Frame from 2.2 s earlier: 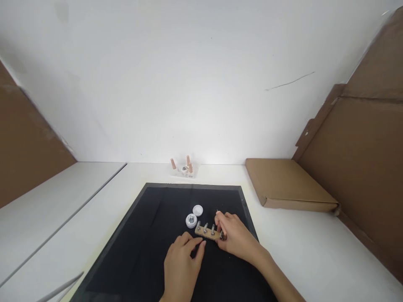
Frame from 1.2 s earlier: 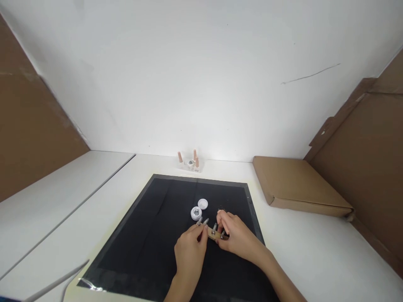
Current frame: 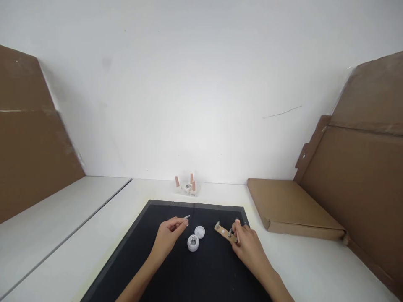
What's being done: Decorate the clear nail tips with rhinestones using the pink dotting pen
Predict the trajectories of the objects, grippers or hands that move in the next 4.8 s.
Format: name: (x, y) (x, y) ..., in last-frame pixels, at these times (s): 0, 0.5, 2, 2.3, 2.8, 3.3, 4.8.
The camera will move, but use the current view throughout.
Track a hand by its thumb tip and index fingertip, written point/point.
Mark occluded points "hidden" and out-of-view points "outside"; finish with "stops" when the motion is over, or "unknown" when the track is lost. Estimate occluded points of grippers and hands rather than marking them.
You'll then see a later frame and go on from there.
clear nail tip on metal holder: (186, 218) (183, 220) (186, 222) (187, 222) (188, 223) (193, 232) (198, 238)
pink-handled brush pen: (238, 231) (237, 229) (203, 240) (201, 242) (202, 239) (214, 229) (215, 234)
left hand: (188, 221)/(190, 224) (186, 221)/(186, 225) (185, 224)/(188, 228) (186, 224)/(189, 228) (186, 226)/(190, 229) (191, 231)/(195, 235) (193, 239)/(196, 239)
right hand: (238, 240)/(232, 231) (231, 244)/(230, 232) (199, 241)/(194, 240) (198, 243)/(193, 238) (198, 241)/(192, 238) (214, 226)/(209, 229) (213, 231)/(210, 238)

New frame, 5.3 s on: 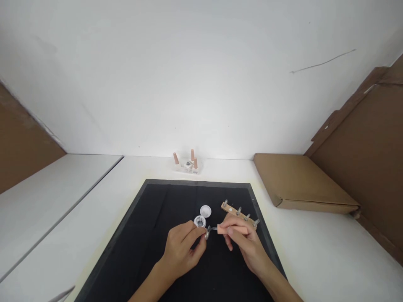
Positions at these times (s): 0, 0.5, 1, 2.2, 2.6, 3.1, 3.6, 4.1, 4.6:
clear nail tip on metal holder: (208, 232) (198, 220) (194, 216) (201, 224) (203, 228) (204, 228) (203, 225) (195, 215) (195, 218)
pink-handled brush pen: (231, 230) (224, 225) (214, 228) (228, 225) (226, 225) (228, 224) (227, 221) (215, 229) (207, 228)
left hand: (202, 232)/(207, 232) (193, 221)/(196, 221) (191, 218)/(193, 218) (195, 224)/(200, 224) (198, 228)/(202, 229) (198, 228)/(203, 229) (197, 226)/(201, 226) (191, 218)/(194, 217) (191, 220)/(194, 219)
right hand: (227, 227)/(219, 229) (218, 225)/(216, 222) (209, 228)/(205, 227) (226, 222)/(220, 223) (224, 222)/(219, 222) (224, 221)/(220, 221) (223, 218)/(219, 218) (211, 231)/(204, 227) (203, 230)/(199, 231)

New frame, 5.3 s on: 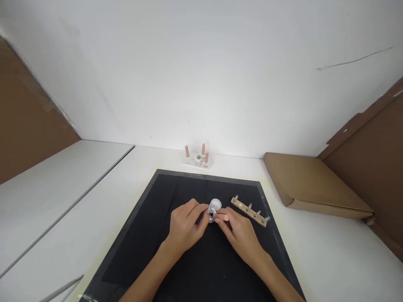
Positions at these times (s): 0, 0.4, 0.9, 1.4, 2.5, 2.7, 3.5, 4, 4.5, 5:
clear nail tip on metal holder: (209, 209) (210, 208) (211, 208) (211, 208) (217, 215) (220, 221) (223, 227) (222, 226) (223, 226) (226, 228)
pink-handled brush pen: (222, 216) (224, 216) (225, 215) (226, 215) (250, 212) (250, 217) (250, 220) stops
left hand: (205, 209)/(208, 209) (206, 208)/(208, 208) (207, 209)/(209, 209) (207, 208)/(210, 208) (211, 215)/(216, 214) (214, 220)/(219, 221) (215, 224)/(222, 225) (215, 225)/(222, 226) (215, 224)/(222, 223) (217, 225)/(225, 223)
right hand: (218, 218)/(213, 216) (220, 217)/(216, 216) (221, 216)/(217, 215) (222, 216)/(217, 215) (252, 210)/(241, 210) (254, 215)/(243, 214) (249, 221)/(240, 216) (250, 221)/(242, 215) (251, 221)/(241, 218) (249, 218)/(240, 223)

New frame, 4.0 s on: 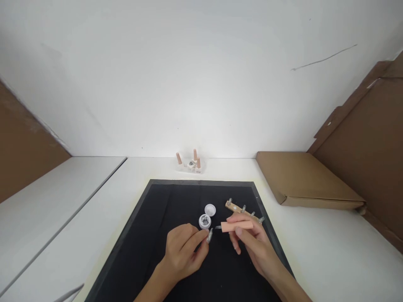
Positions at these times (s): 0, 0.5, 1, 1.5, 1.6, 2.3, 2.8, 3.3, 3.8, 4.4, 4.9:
clear nail tip on metal holder: (210, 235) (210, 234) (214, 236) (219, 239) (219, 240) (221, 243) (220, 242) (220, 241) (219, 240) (214, 234) (213, 233)
pink-handled brush pen: (236, 226) (235, 228) (235, 227) (238, 228) (239, 228) (240, 227) (244, 225) (238, 225) (240, 221) (233, 228) (235, 232)
left hand: (203, 234)/(209, 235) (203, 233)/(209, 232) (206, 234)/(212, 231) (212, 236)/(217, 235) (212, 237)/(217, 236) (213, 238)/(218, 239) (212, 238)/(217, 238) (212, 238)/(217, 237) (212, 238)/(217, 237) (206, 233)/(213, 231) (206, 231)/(212, 232)
right hand: (236, 227)/(228, 221) (236, 226)/(228, 225) (235, 223)/(228, 229) (235, 223)/(233, 236) (235, 223)/(233, 238) (237, 218)/(236, 238) (242, 215)/(241, 236) (237, 219)/(232, 234) (241, 214)/(234, 225) (236, 226)/(228, 223) (235, 231)/(229, 233)

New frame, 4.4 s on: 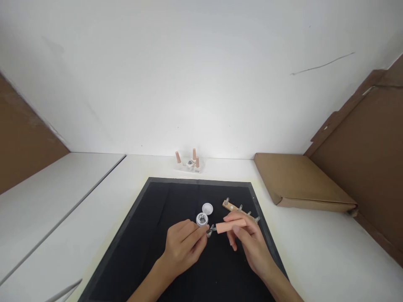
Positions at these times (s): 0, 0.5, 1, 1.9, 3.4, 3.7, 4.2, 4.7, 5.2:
pink-handled brush pen: (230, 226) (231, 230) (230, 229) (230, 235) (235, 236) (237, 228) (235, 237) (242, 228) (236, 231)
right hand: (232, 224)/(224, 221) (231, 229)/(225, 231) (226, 229)/(221, 227) (229, 237)/(219, 239) (229, 231)/(229, 238) (231, 221)/(230, 229) (229, 230)/(230, 240) (237, 220)/(236, 231) (230, 223)/(228, 232)

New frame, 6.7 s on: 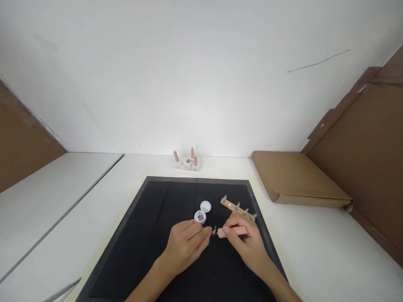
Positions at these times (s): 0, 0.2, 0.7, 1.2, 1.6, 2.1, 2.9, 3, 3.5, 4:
clear nail tip on metal holder: (213, 232) (213, 233) (213, 231) (212, 232) (213, 231) (213, 231) (214, 232) (214, 233) (208, 222) (207, 220)
pink-handled brush pen: (231, 232) (233, 225) (231, 232) (237, 227) (232, 228) (234, 233) (233, 233) (234, 228) (236, 221) (228, 228)
left hand: (208, 231)/(211, 232) (207, 232)/(211, 233) (208, 231)/(211, 231) (207, 231)/(211, 232) (207, 230)/(211, 232) (207, 230)/(211, 231) (207, 230)/(211, 233) (207, 231)/(211, 233) (207, 223)/(207, 231) (208, 221)/(207, 230)
right hand: (224, 226)/(226, 237) (226, 220)/(226, 229) (224, 226)/(227, 239) (231, 219)/(231, 231) (226, 222)/(226, 231) (227, 225)/(229, 238) (226, 226)/(228, 237) (227, 222)/(227, 233) (232, 219)/(228, 221) (223, 231)/(221, 228)

